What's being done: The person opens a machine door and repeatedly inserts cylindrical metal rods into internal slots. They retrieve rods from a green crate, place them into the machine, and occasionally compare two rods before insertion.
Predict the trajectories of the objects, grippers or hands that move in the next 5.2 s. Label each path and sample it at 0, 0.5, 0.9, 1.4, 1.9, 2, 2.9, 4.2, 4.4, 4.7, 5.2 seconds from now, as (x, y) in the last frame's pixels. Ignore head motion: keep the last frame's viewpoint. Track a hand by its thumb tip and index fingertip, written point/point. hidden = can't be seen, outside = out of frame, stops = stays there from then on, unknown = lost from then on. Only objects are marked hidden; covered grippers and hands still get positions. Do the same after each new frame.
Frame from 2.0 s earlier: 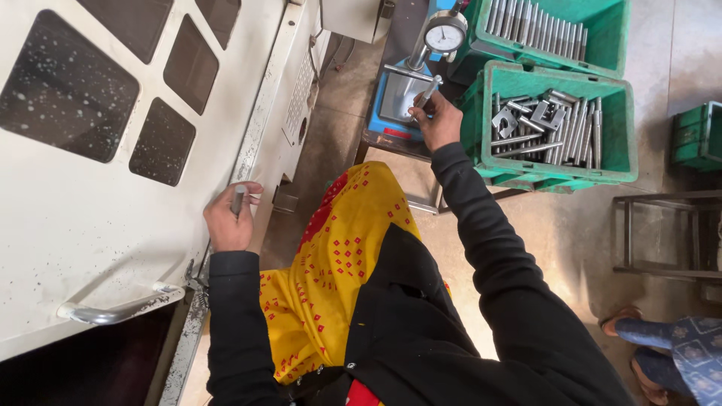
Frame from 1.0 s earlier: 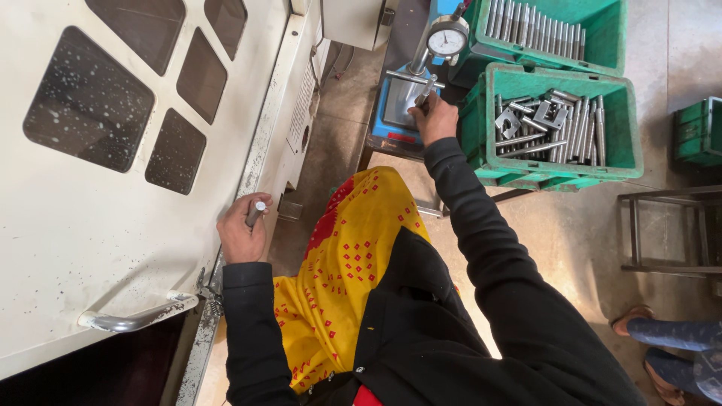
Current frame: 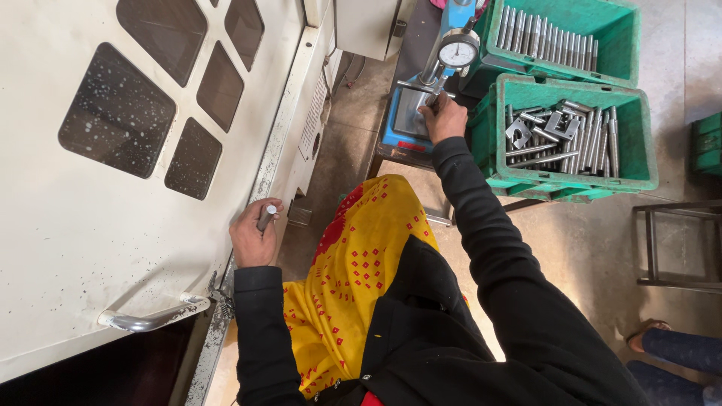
machined steel rod: (439, 88) (427, 101) (443, 124) (440, 109) (436, 109) (437, 103) (439, 89) (441, 96) (442, 92) (444, 88) (438, 93)
right hand: (417, 105)/(430, 97) (416, 119)/(423, 116) (440, 115)/(452, 117) (426, 115)/(438, 108) (420, 121)/(430, 116) (420, 118)/(430, 112) (420, 103)/(430, 96) (425, 114)/(431, 106) (425, 109)/(431, 101) (423, 106)/(432, 99) (457, 87)/(448, 88)

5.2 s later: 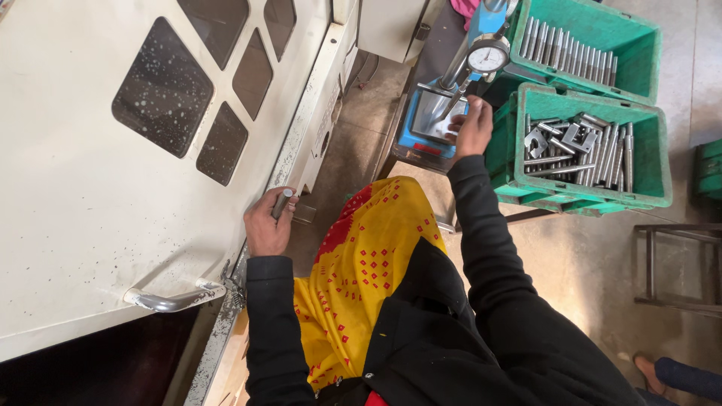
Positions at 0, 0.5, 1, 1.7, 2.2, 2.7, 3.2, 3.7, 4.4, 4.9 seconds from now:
machined steel rod: (456, 99) (506, 168) (527, 135) (360, 256) (329, 250) (376, 289) (335, 266) (429, 191) (552, 49) hidden
machined steel rod: (282, 203) (270, 208) (273, 210) (330, 218) (296, 240) (304, 239) (303, 248) (304, 261) (278, 298) (337, 254)
slotted metal gauge plate: (536, 143) (536, 143) (534, 143) (357, 239) (327, 257) (331, 261) (333, 268) (331, 278) (309, 312) (366, 270)
left hand: (286, 202)/(289, 190) (276, 202)/(285, 194) (276, 203)/(285, 195) (338, 224)/(355, 224) (311, 240)/(323, 238) (321, 237)/(332, 242) (318, 245)/(331, 250) (319, 260)/(328, 267) (290, 292)/(301, 294) (353, 255)/(359, 256)
right hand: (475, 95)/(465, 95) (504, 159)/(510, 150) (514, 137)/(537, 143) (385, 246)/(373, 232) (352, 254)/(342, 242) (367, 272)/(365, 266) (348, 266)/(350, 262) (433, 202)/(428, 194) (545, 45)/(544, 40) (411, 210)/(401, 198)

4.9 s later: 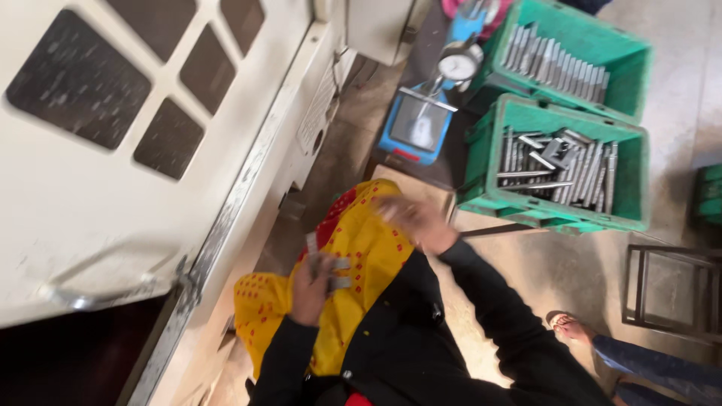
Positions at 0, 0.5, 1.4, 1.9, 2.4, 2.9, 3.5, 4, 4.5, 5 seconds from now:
machined steel rod: (312, 255) (450, 168) hidden hidden hidden hidden hidden hidden hidden hidden
slotted metal gauge plate: (337, 273) (330, 302) (323, 304) (319, 306) (319, 305) (344, 307) (419, 229) (493, 177) stops
plain steel rod: hidden hidden (542, 135) (508, 149) (514, 145) (353, 306) (350, 306) (301, 261) (248, 283) (244, 288)
plain steel rod: hidden hidden (542, 145) (505, 157) (520, 149) (348, 313) (344, 313) (302, 269) (245, 292) (244, 297)
left hand: (328, 257)/(335, 259) (325, 288)/(331, 287) (314, 289)/(321, 289) (309, 289)/(316, 289) (307, 291)/(314, 287) (327, 277)/(340, 271) (317, 273)/(330, 275) (274, 265)/(277, 256) (215, 271)/(233, 259) (216, 273)/(232, 258)
right hand: (389, 214)/(380, 202) (453, 172)/(442, 178) (555, 121)/(545, 121) (501, 135)/(498, 137) (508, 144)/(505, 135) (349, 284)/(339, 264) (448, 233)/(428, 225) (375, 250)/(368, 235) (234, 318)/(210, 296) (231, 323)/(210, 303)

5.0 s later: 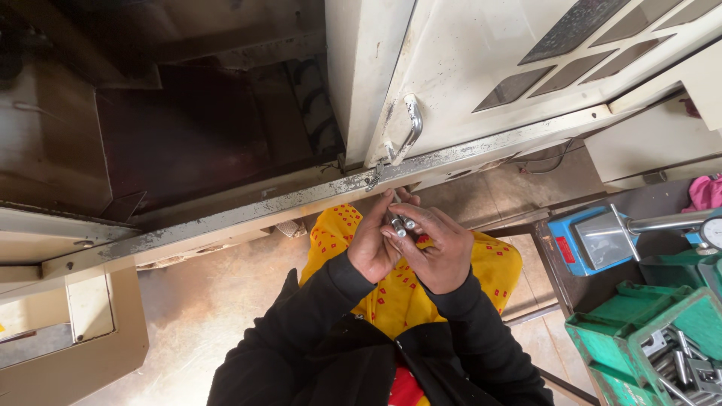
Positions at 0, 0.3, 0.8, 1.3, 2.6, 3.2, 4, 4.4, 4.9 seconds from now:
plain steel rod: (404, 220) (403, 220) (401, 218) (379, 193) (433, 242) (411, 234) (472, 200) (416, 128) (423, 131)
plain steel rod: (397, 226) (395, 225) (392, 224) (374, 202) (403, 239) (378, 231) (304, 191) (254, 192) outside
left hand: (385, 191)/(402, 194) (381, 192)/(399, 196) (377, 191)/(395, 195) (355, 188)/(366, 179) (424, 232)/(436, 230) (378, 206)/(403, 198) (306, 198)/(309, 175) (252, 191)/(248, 171) outside
right hand: (388, 232)/(396, 207) (385, 233)/(394, 206) (384, 230)/(390, 203) (411, 220)/(410, 212) (432, 227)/(426, 210) (404, 249)/(400, 241) (449, 199)/(450, 187) (390, 119)/(390, 117) (408, 118)/(397, 118)

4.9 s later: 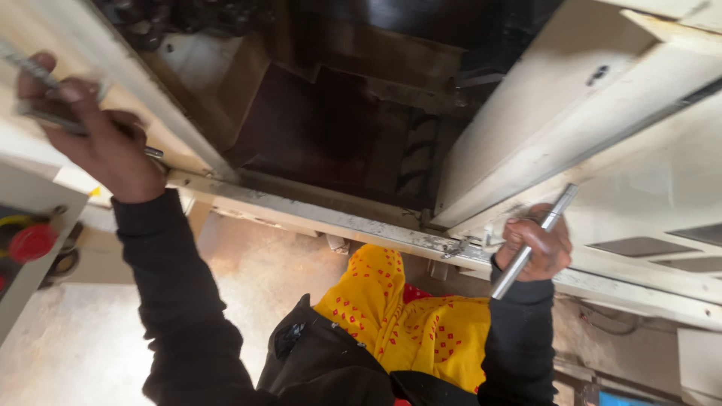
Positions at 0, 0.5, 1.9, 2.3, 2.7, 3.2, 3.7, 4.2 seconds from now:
plain steel rod: (534, 241) (529, 244) (530, 259) (529, 260) (529, 263) (532, 265) stops
plain steel rod: (54, 118) (81, 129) (97, 136) (90, 137) (92, 140) (95, 141) stops
left hand: (66, 94)/(49, 72) (85, 101)/(83, 80) (100, 113)/(78, 95) (98, 114)/(80, 103) (95, 117)/(109, 121) (96, 120)/(102, 114) (96, 120)/(118, 129) (91, 120)/(124, 139)
right hand: (525, 222)/(516, 217) (512, 218)/(512, 224) (515, 237)/(516, 238) (512, 240)/(513, 240) (515, 237)/(512, 242) (516, 238)/(513, 244) (508, 248)/(511, 246) (510, 246)/(508, 248)

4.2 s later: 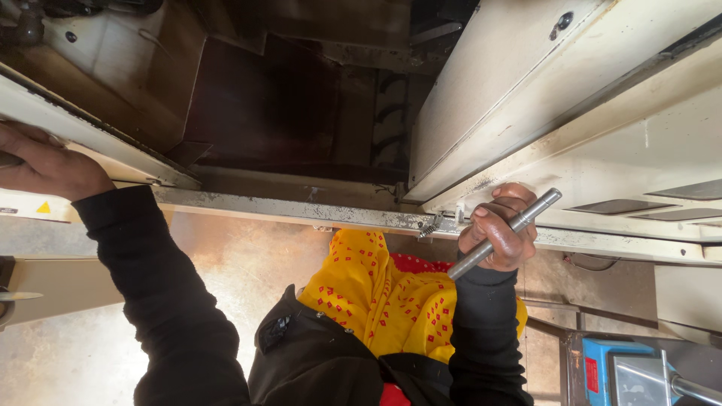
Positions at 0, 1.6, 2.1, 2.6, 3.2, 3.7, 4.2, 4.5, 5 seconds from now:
plain steel rod: (504, 235) outside (653, 282) (356, 195) outside (224, 0) outside outside outside
plain steel rod: (8, 160) (28, 139) (20, 134) (222, 191) (276, 202) (282, 208) (283, 209) (286, 208) (278, 207)
white sliding machine door with windows: (622, 176) outside outside outside hidden hidden hidden hidden hidden
left hand: outside/(40, 147) (11, 108)/(58, 133) (14, 107)/outside (214, 179)/(213, 161) (279, 197)/(277, 178) (281, 199)/(277, 179) (280, 195)/(278, 180) (284, 197)/(281, 179) (276, 192)/(274, 179)
right hand: (484, 213)/(482, 214) outside (651, 243)/(658, 239) (355, 189)/(353, 168) outside outside (223, 23)/(234, 0) (225, 20)/outside outside

